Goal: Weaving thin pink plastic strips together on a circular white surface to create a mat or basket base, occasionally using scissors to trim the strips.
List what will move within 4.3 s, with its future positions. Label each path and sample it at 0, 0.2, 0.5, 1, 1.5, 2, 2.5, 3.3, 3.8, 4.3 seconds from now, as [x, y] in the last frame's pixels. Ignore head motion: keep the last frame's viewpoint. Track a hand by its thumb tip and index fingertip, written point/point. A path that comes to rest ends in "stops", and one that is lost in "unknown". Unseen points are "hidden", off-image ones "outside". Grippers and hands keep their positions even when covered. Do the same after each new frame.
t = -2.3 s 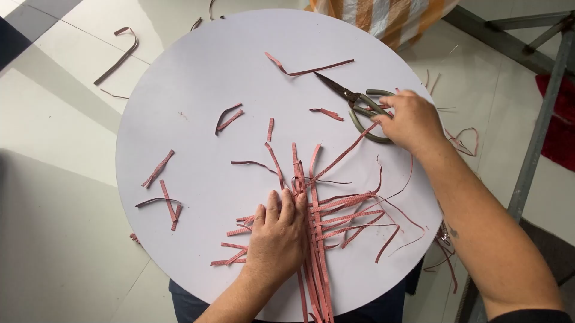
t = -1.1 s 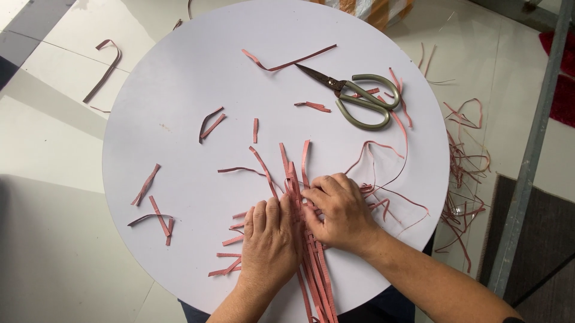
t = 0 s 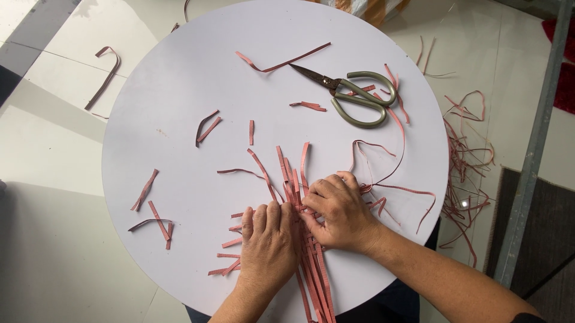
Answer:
left hand: [287, 228]/[287, 213] [295, 220]/[290, 208] [277, 229]/[283, 213] [266, 236]/[278, 232] [302, 222]/[286, 230] [307, 228]/[295, 201] [304, 230]/[302, 200] [298, 231]/[297, 225] [310, 237]/[309, 204] [300, 232]/[311, 205]
right hand: [305, 212]/[311, 210] [305, 237]/[305, 203] [302, 241]/[304, 199] [304, 242]/[304, 201] [301, 243]/[302, 199] [300, 239]/[305, 201] [303, 241]/[307, 205] [320, 245]/[312, 212] [314, 248]/[314, 220] [326, 249]/[328, 234]

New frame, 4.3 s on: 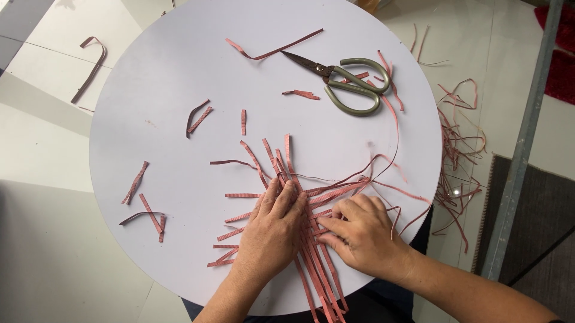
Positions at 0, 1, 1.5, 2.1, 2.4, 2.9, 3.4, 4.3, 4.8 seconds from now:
left hand: [293, 221]/[304, 194] [291, 219]/[299, 194] [283, 221]/[300, 195] [289, 220]/[303, 195] [292, 218]/[304, 195] [289, 223]/[303, 197] [290, 224]/[306, 200] [297, 208]/[300, 197] [298, 209]/[302, 197]
right hand: [319, 238]/[321, 223] [328, 241]/[303, 215] [331, 238]/[304, 211] [310, 196]/[301, 191] [313, 181]/[301, 177] [320, 175]/[298, 169] [314, 230]/[306, 222] [429, 174]/[426, 176] [386, 176]/[395, 169]

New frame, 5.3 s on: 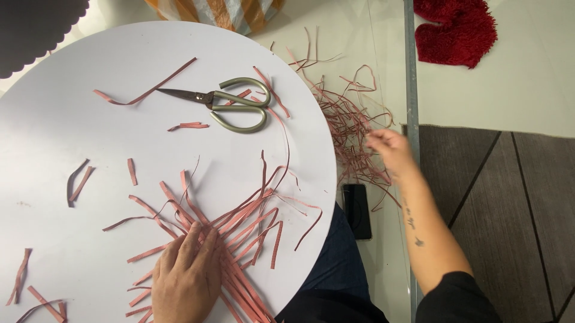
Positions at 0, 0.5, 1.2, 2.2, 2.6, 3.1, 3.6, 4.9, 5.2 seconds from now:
long flat pink strip: [368, 138] [399, 109] [403, 194] [178, 273] [176, 278] [204, 284] [387, 173] [406, 188] [382, 212]
thin bent pink strand: hidden [363, 139] [306, 239] [194, 140] [194, 148] stops
left hand: [215, 249]/[213, 232] [211, 261]/[213, 242] [332, 245]/[316, 195] [159, 252]/[164, 237] [163, 250]/[164, 242] [118, 280]/[172, 262] [164, 298]/[168, 254] [242, 264]/[228, 240] [246, 253]/[227, 233]
right hand: [368, 139]/[365, 137] [401, 116]/[402, 113] [369, 202]/[369, 198] [212, 141]/[212, 136] [213, 297]/[202, 298] [273, 275]/[251, 266] [414, 222]/[421, 195] [384, 202]/[385, 188] [458, 188]/[450, 174]

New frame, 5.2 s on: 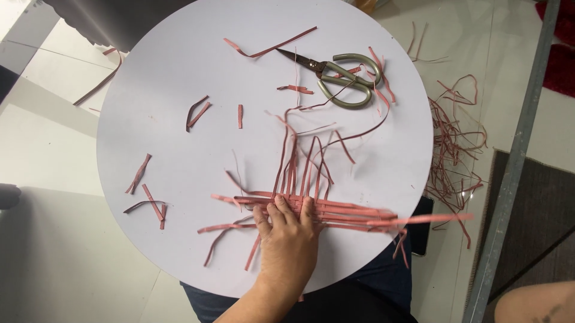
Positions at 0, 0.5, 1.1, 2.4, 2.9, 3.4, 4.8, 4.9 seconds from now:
woven pink strip mat: [289, 210] [297, 210] [300, 210] [303, 209] [306, 208] stops
long flat pink strip: [501, 224] [434, 255] [401, 197] [398, 193] [405, 195] stops
left hand: [321, 223]/[308, 198] [301, 212]/[301, 212] [292, 222]/[302, 219] [270, 226]/[302, 214] [307, 208]/[315, 199] [302, 214]/[319, 195] [312, 213]/[307, 207] [309, 213]/[310, 206]
right hand: [567, 237]/[558, 219] [379, 232]/[361, 224] [322, 225]/[327, 221] [328, 214]/[318, 213] [329, 213]/[319, 218] [327, 212]/[318, 212] [320, 219]/[319, 214] [321, 219]/[317, 210]

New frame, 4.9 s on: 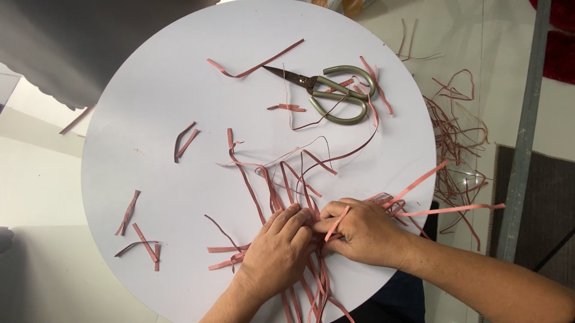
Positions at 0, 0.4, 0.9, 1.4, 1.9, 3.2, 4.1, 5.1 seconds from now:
long flat pink strip: [409, 214] [412, 217] [417, 222] [418, 222] [413, 222] [398, 241] [395, 243] [402, 239]
left hand: [310, 239]/[310, 231] [304, 243]/[322, 226] [302, 239]/[303, 236] [306, 246]/[303, 241] [298, 247]/[302, 240] stops
right hand: [323, 244]/[318, 235] [323, 252]/[331, 234] [327, 254]/[321, 235] [326, 252]/[318, 237] [334, 240]/[320, 232] [339, 244]/[317, 233] [335, 246]/[320, 238] [342, 243]/[325, 230]

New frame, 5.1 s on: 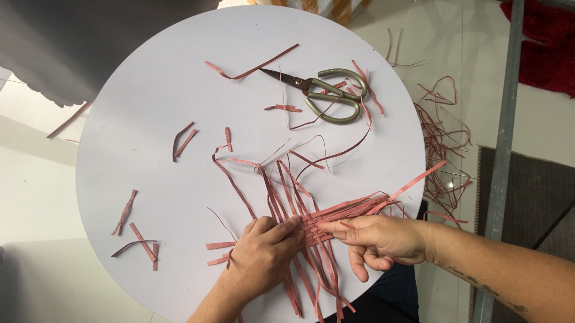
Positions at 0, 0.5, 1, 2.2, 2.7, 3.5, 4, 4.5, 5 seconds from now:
long flat pink strip: [395, 230] [393, 230] [394, 226] [455, 236] [425, 207] [363, 181] [359, 171] [370, 184] [375, 162]
left hand: [293, 239]/[301, 232] [289, 238]/[301, 231] [289, 238]/[300, 232] [294, 249]/[313, 220] [306, 254]/[316, 221] [317, 243]/[314, 220] stops
right hand: [338, 235]/[321, 225] [338, 233]/[324, 223] [342, 232]/[325, 225] [413, 256]/[355, 250] [354, 221]/[343, 216] [349, 208]/[339, 203] [392, 190]/[361, 186] [372, 185]/[362, 190] [346, 171]/[354, 153]

